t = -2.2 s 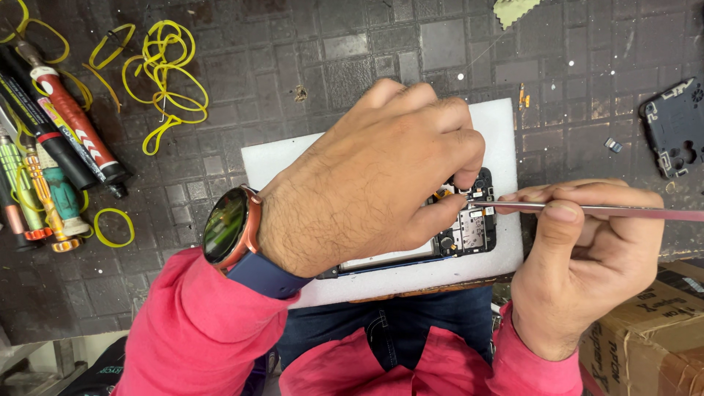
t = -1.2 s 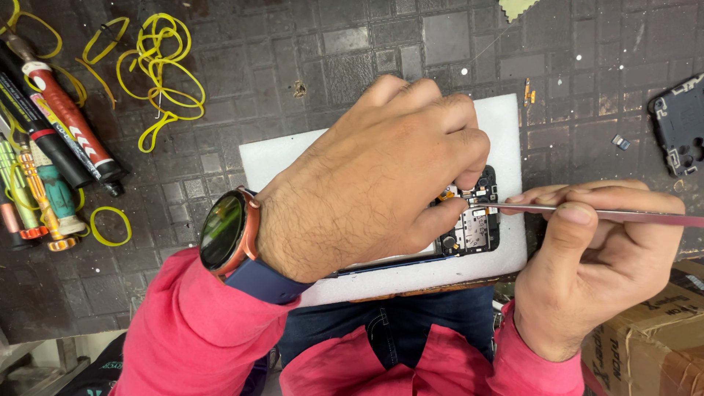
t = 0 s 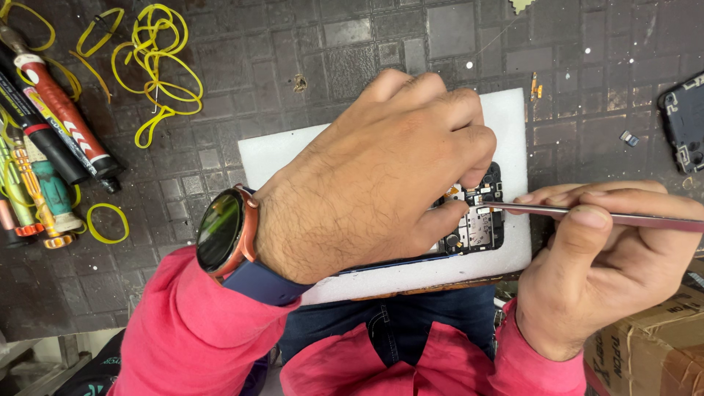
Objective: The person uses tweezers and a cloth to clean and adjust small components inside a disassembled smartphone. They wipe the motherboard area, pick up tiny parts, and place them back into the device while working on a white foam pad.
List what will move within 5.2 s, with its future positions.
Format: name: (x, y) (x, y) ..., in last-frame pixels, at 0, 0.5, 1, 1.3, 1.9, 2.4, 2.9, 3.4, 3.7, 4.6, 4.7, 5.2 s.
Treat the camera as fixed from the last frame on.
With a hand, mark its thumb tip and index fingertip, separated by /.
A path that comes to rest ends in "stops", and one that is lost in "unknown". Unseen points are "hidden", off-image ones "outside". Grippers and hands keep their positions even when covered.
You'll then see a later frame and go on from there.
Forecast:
metal tweezers: (611, 217) (602, 221) (605, 221) (622, 219) (644, 234) (640, 237) (596, 224) (572, 225) (569, 225) (576, 230) stops
left hand: (457, 207)/(458, 184) (456, 204)/(460, 183) (458, 203)/(458, 185) (454, 209)/(458, 185) (489, 149)/(435, 132) (449, 176)/(419, 129) (446, 210)/(434, 135) (443, 204)/(434, 132) (444, 203)/(436, 133) (434, 191)/(436, 136) stops
right hand: (590, 213)/(600, 215) (595, 210)/(599, 212) (598, 212)/(602, 213) (607, 209)/(607, 212) (641, 225)/(624, 225) (642, 224)/(621, 226) (584, 214)/(581, 211) (548, 214)/(558, 213) (545, 213)/(556, 213) (548, 214)/(566, 212) (548, 215)/(564, 215) (545, 217)/(563, 217)

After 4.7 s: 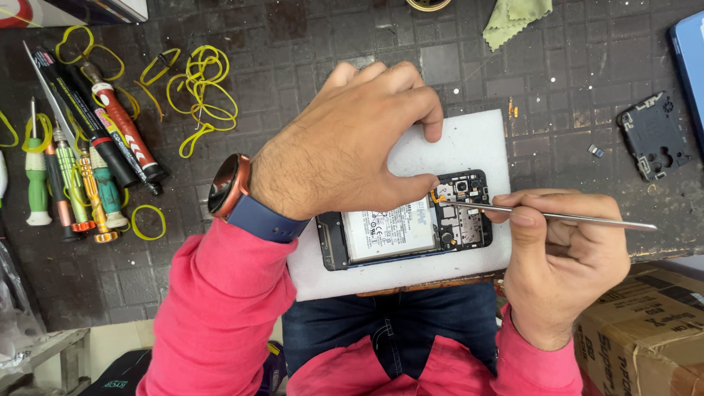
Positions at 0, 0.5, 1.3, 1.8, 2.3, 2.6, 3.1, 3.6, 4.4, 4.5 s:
left hand: (427, 188)/(425, 138) (425, 188)/(423, 138) (428, 192)/(423, 146) (434, 192)/(422, 146) (441, 191)/(420, 146) (439, 160)/(420, 132) (417, 240)/(425, 190) (415, 239)/(429, 192) stops

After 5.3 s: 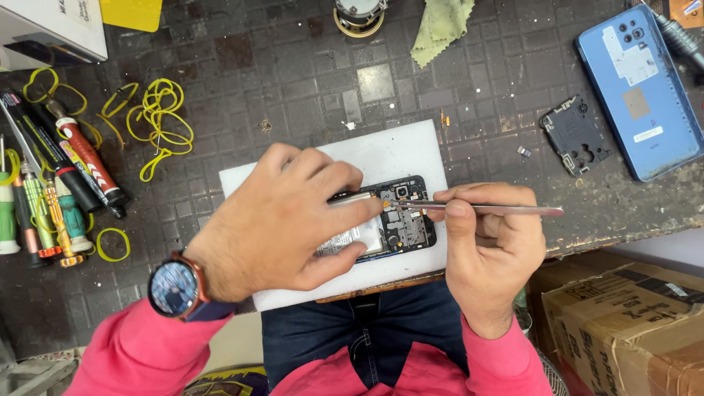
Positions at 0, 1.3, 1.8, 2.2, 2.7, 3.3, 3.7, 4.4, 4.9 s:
metal tweezers: (480, 207) (605, 243) (586, 228) (474, 274) (453, 273) (452, 272) (466, 273) (449, 275) (463, 276)
left hand: (358, 250)/(375, 208) (351, 161)/(319, 173) (355, 167)/(318, 178) (355, 169)/(313, 183) (355, 175)/(313, 185) (358, 176)/(315, 185) (367, 215)/(357, 186) (367, 216)/(354, 197) (369, 219)/(357, 197)
right hand: (454, 199)/(468, 192) (597, 236)/(564, 227) (573, 221)/(559, 209) (452, 262)/(466, 249) (426, 258)/(444, 252) (426, 258)/(443, 253) (449, 262)/(462, 253) (425, 258)/(440, 253) (447, 261)/(461, 256)

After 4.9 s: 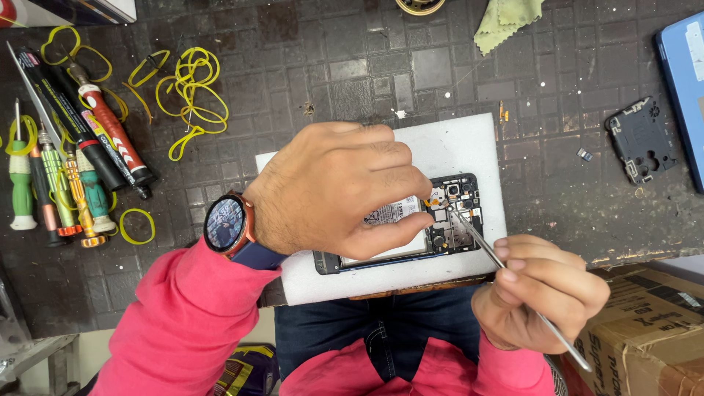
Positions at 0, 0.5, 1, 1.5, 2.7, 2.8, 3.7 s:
metal tweezers: (519, 288) (514, 281) (517, 281) (530, 289) (519, 275) (518, 275) (529, 275)
small black camera module: (455, 204) (455, 204) (455, 204) (454, 210) (418, 132) (419, 132) (384, 107)
left hand: (425, 222)/(413, 197) (427, 221)/(415, 195) (427, 223)/(418, 195) (440, 231)/(441, 204) (408, 139)/(393, 136) (409, 140)/(393, 137) (373, 105)/(369, 100)
right hand: (502, 272)/(517, 266) (498, 263)/(512, 256) (500, 262)/(511, 258) (519, 280)/(531, 269) (503, 258)/(516, 252) (501, 257)/(515, 253) (521, 265)/(535, 257)

